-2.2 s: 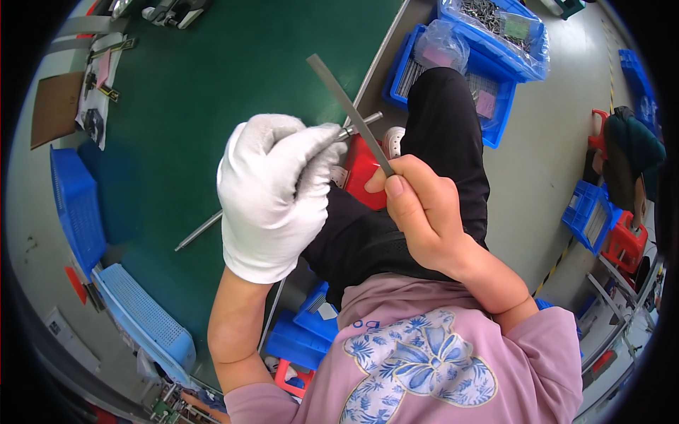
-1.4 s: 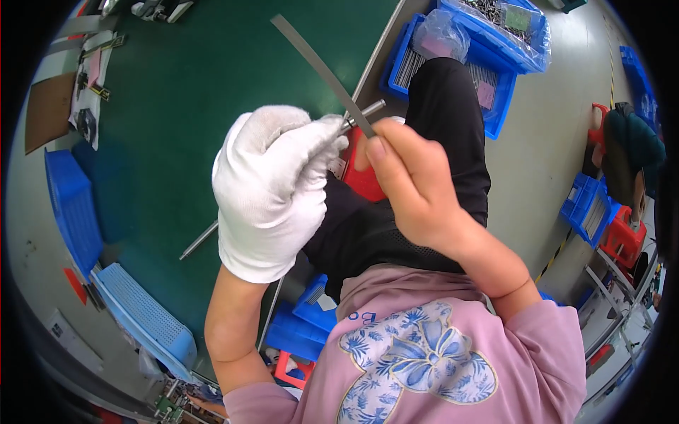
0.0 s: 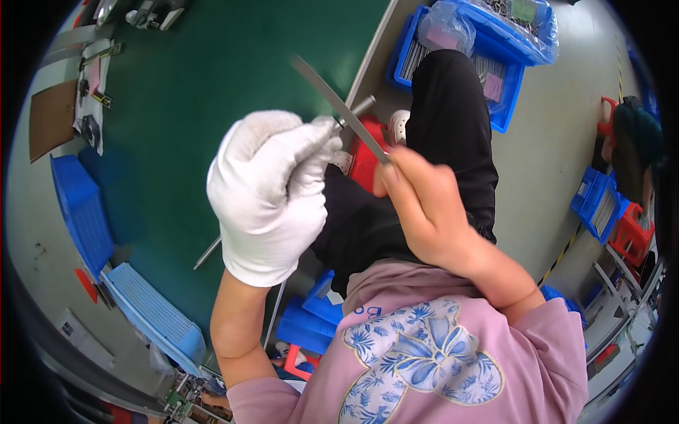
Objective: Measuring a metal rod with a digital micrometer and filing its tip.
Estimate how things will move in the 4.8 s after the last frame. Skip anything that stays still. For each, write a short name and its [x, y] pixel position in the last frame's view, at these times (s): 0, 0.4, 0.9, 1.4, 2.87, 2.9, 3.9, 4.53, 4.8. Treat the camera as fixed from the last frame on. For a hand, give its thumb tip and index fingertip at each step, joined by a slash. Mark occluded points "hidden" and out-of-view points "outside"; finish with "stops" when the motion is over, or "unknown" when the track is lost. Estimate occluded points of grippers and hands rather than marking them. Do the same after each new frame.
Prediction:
long steel rod with collar: [282, 178] [280, 169] [285, 174] [258, 178] [274, 178] [274, 179] [274, 185] [280, 198] [244, 189]
flat metal file: [355, 125] [440, 147] [360, 120] [319, 81] [354, 68] [355, 69] [360, 75] [365, 90] [313, 68]
left hand: [324, 141]/[324, 123] [323, 128]/[316, 115] [331, 136]/[324, 119] [312, 131]/[321, 108] [343, 119]/[351, 80] [344, 120]/[350, 80] [351, 118]/[355, 82] [352, 134]/[352, 106] [294, 109]/[287, 107]
right hand: [373, 160]/[380, 174] [437, 190]/[430, 206] [383, 166]/[395, 186] [361, 128]/[379, 148] [407, 139]/[396, 114] [406, 139]/[394, 114] [410, 143]/[393, 118] [419, 155]/[394, 130] [391, 158]/[355, 119]

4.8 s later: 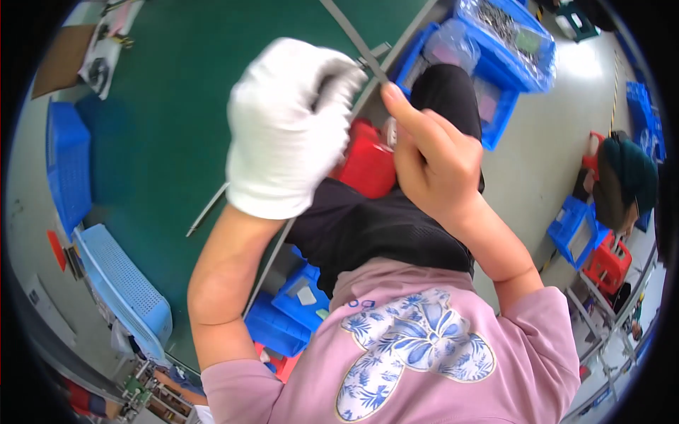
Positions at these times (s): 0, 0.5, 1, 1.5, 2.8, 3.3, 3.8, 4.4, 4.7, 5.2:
long steel rod with collar: [284, 127] [299, 134] [294, 147] [290, 149] [298, 125] [300, 128] [299, 128] [298, 129] [298, 130] [306, 126]
flat metal file: [363, 49] [370, 75] [352, 87] [379, 85] [369, 63] [366, 61] [367, 66] [361, 54] [365, 60] [408, 45]
left hand: [345, 72]/[344, 67] [349, 99]/[348, 93] [340, 113]/[340, 110] [366, 104]/[361, 101] [349, 90]/[348, 84] [349, 92]/[348, 86] [352, 92]/[347, 86] [350, 89]/[347, 84] [354, 88]/[351, 82] [349, 98]/[360, 81]
right hand: [405, 132]/[390, 88] [418, 144]/[394, 109] [366, 159]/[375, 113] [402, 141]/[392, 112] [396, 147]/[390, 105] [405, 140]/[385, 101] [392, 142]/[383, 101] [401, 127]/[378, 87] [409, 134]/[388, 97] [386, 66]/[383, 59]

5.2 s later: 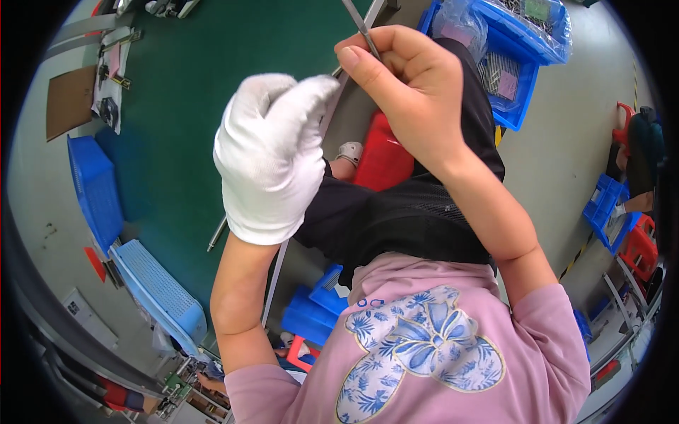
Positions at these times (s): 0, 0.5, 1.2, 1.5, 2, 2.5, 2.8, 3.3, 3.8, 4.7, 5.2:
long steel rod with collar: [279, 143] [280, 139] [278, 148] [279, 148] [282, 145] [281, 201] [279, 241] [272, 255] [278, 236] [279, 179] [226, 250]
flat metal file: [363, 30] [363, 44] [317, 60] [329, 74] [319, 14] [269, 2] stops
left hand: [322, 102]/[323, 84] [315, 106]/[311, 86] [317, 103]/[311, 93] [319, 105]/[313, 96] [321, 98]/[314, 93] [339, 164]/[328, 155] [357, 225]/[355, 213] [354, 242]/[360, 234] [357, 223]/[357, 219] [319, 194]/[347, 181] [241, 226]/[272, 212]
right hand: [352, 57]/[351, 49] [394, 91]/[386, 51] [398, 132]/[359, 94] [407, 139]/[366, 98] [384, 35]/[360, 3] [373, 76]/[387, 87] [422, 208]/[414, 216] [414, 224]/[411, 237] [410, 224]/[408, 229] [407, 161]/[407, 169] [304, 132]/[315, 143]

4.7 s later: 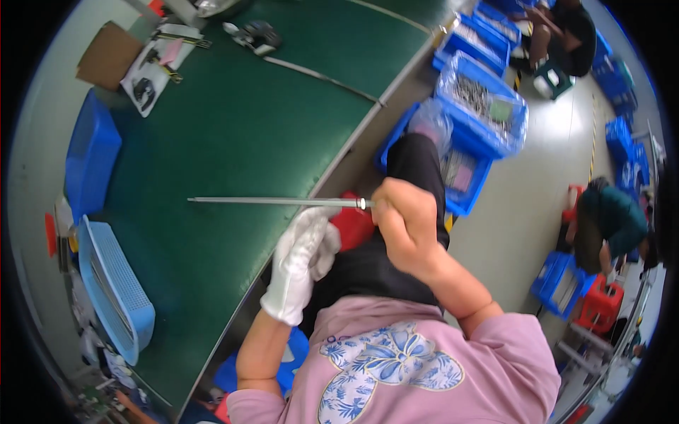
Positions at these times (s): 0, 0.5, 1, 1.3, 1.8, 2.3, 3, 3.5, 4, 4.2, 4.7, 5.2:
long steel rod with collar: [292, 201] [226, 248] [197, 250] [198, 255] [208, 243] [280, 243] [278, 252] [271, 247] [221, 239] stops
digital micrometer: [255, 37] [255, 37] [292, 23] [295, 25] [331, 47] [414, 214] [407, 229] [396, 229] [314, 214] stops
left hand: [318, 220]/[336, 219] [253, 227]/[279, 224] [208, 229]/[226, 219] [208, 233]/[227, 224] [215, 230]/[248, 228] [296, 233]/[325, 246] [302, 247]/[325, 254] [290, 244]/[316, 250] [232, 235]/[259, 244] stops
right hand: [384, 204]/[382, 210] [328, 167]/[327, 181] [292, 28]/[303, 20] [298, 20]/[300, 5] outside/[292, 29] [453, 134]/[381, 190] [451, 139]/[367, 211] [441, 132]/[351, 212] [346, 124]/[274, 199] [342, 131]/[271, 203] [343, 126]/[273, 202] [339, 129]/[273, 199]

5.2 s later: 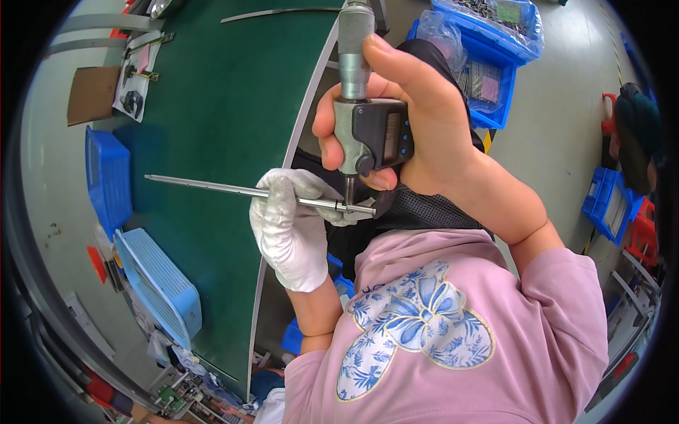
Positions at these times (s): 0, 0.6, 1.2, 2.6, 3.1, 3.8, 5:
long steel rod with collar: [259, 193] [260, 193] [263, 194] [271, 188] [271, 195] [242, 198] [286, 188]
digital micrometer: [369, 132] [368, 133] [368, 136] [379, 133] [374, 144] outside hidden
left hand: [269, 184]/[304, 190] [262, 188]/[298, 193] [268, 190]/[301, 198] [271, 182]/[307, 191] [274, 190]/[300, 188] [262, 178]/[296, 178] [287, 150]/[321, 128]
right hand: [374, 29]/[314, 129] [377, 37]/[314, 132] [373, 34]/[316, 134] [395, 30]/[317, 125] [390, 38]/[314, 140] outside [319, 22]/[341, 7]

